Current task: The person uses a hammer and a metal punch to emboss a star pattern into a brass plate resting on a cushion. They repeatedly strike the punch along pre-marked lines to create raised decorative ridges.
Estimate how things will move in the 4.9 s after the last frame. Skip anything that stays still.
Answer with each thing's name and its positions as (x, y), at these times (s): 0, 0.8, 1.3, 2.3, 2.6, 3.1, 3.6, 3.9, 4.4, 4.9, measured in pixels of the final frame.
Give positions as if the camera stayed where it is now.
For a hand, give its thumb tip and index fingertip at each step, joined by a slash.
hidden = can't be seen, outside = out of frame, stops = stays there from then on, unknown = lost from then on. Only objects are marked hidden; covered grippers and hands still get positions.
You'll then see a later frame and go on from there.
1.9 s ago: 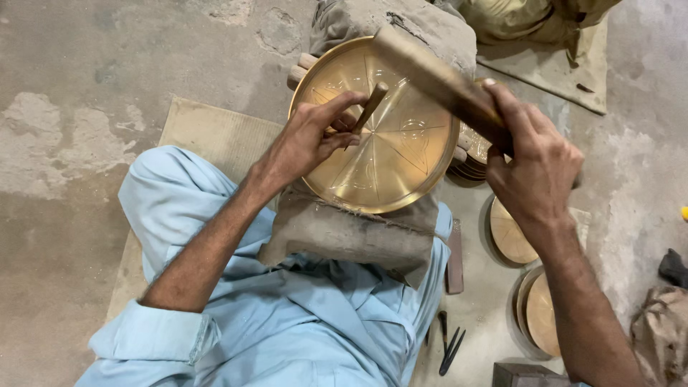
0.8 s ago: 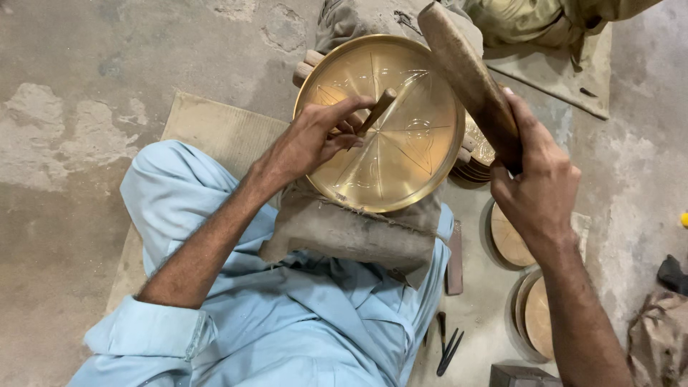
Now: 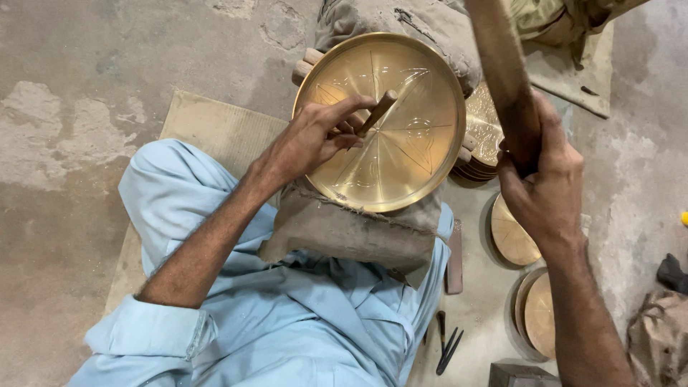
wooden mallet stick: (507, 84) (522, 84) (501, 99) (468, 113) (483, 102) (464, 109) (489, 93) (495, 84) (484, 89) (471, 97)
metal punch: (373, 118) (375, 120) (374, 121) (370, 125) (368, 125) (365, 128) (366, 129) (366, 130) (361, 127) (355, 127)
left hand: (358, 141)/(375, 101) (356, 143)/(377, 102) (358, 144)/(378, 107) (355, 147)/(373, 107) (353, 147)/(371, 110) (351, 151)/(369, 113) (351, 153)/(367, 113) (352, 155)/(368, 114) (350, 153)/(362, 114) (347, 153)/(353, 114)
right hand: (508, 156)/(529, 88) (497, 160)/(512, 97) (497, 156)/(512, 96) (492, 159)/(497, 104) (490, 158)/(502, 99) (485, 159)/(489, 103) (483, 158)/(508, 104) (484, 161)/(495, 107) (480, 159)/(488, 108) (482, 157)/(487, 106)

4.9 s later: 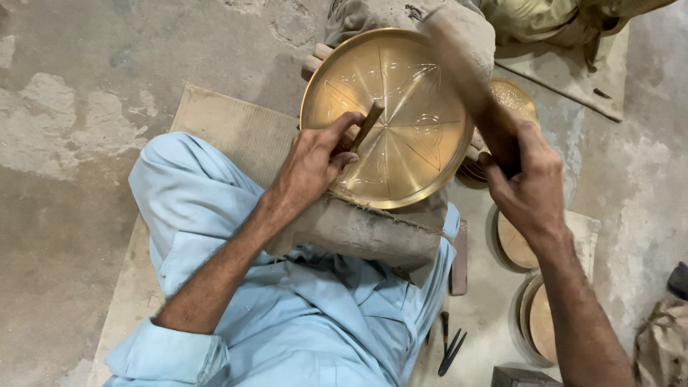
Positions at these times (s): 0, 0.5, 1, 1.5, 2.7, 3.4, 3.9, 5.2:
wooden mallet stick: (482, 102) (466, 119) (472, 128) (466, 130) (454, 85) (544, 111) (502, 144) (502, 121)
metal punch: (364, 129) (362, 129) (356, 128) (350, 133) (335, 140) (320, 98) (312, 89) (380, 108)
large brass plate with star pattern: (387, 118) (387, 118) (387, 118) (387, 118) (387, 118) (387, 118) (404, 126) (393, 126)
left hand: (355, 155)/(362, 116) (352, 156)/(362, 116) (351, 155)/(355, 116) (349, 160)/(344, 121) (344, 163)/(330, 127) (336, 122)/(315, 87) (331, 118)/(309, 80) (378, 136)/(383, 94)
right hand: (491, 163)/(498, 112) (485, 159)/(489, 112) (493, 159)/(481, 108) (485, 157)/(466, 107) (483, 130)/(472, 74) (463, 181)/(491, 142) (462, 188)/(475, 180) (479, 184)/(516, 149)

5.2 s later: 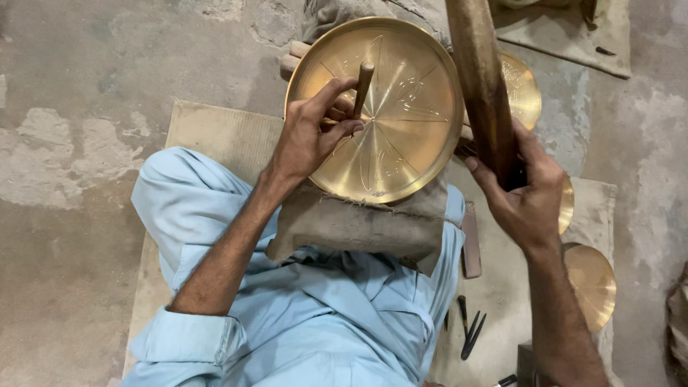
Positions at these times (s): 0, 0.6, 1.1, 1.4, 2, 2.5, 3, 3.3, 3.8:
wooden mallet stick: (485, 91) (484, 102) (485, 101) (488, 94) (495, 72) (481, 93) (471, 114) (492, 120) (506, 118)
metal punch: (360, 96) (361, 101) (363, 98) (366, 97) (372, 105) (374, 110) (382, 117) (384, 123) (385, 124)
left hand: (362, 124)/(361, 81) (364, 125)/(363, 84) (364, 126)/(362, 87) (364, 127)/(364, 86) (362, 131)/(372, 91) (363, 135)/(376, 95) (364, 141)/(384, 103) (365, 143)/(388, 107) (366, 143)/(391, 105)
right hand: (470, 160)/(503, 118) (512, 134)/(490, 75) (508, 133)/(482, 67) (515, 121)/(492, 58) (512, 135)/(528, 63) (509, 140)/(523, 78) (503, 162)/(515, 105) (495, 172)/(520, 118) (473, 187)/(510, 138)

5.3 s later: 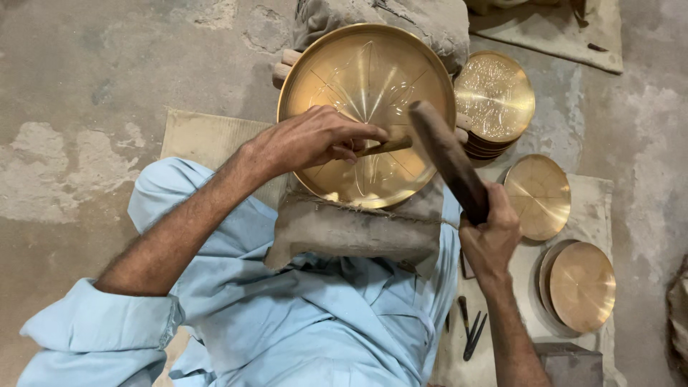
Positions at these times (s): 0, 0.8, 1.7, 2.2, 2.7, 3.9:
wooden mallet stick: (451, 163) (453, 173) (490, 185) (517, 158) (465, 102) (440, 82)
metal punch: (384, 147) (383, 153) (379, 154) (328, 108) (312, 120) (309, 120)
left hand: (354, 157)/(390, 134) (352, 155)/(391, 139) (346, 154)/(386, 141) (331, 136)/(328, 95) (321, 144)/(308, 105) (318, 146)/(305, 106)
right hand: (469, 207)/(476, 185) (461, 221)/(473, 200) (452, 225)/(471, 202) (460, 216)/(486, 180) (437, 191)/(446, 153) (472, 115)/(444, 53)

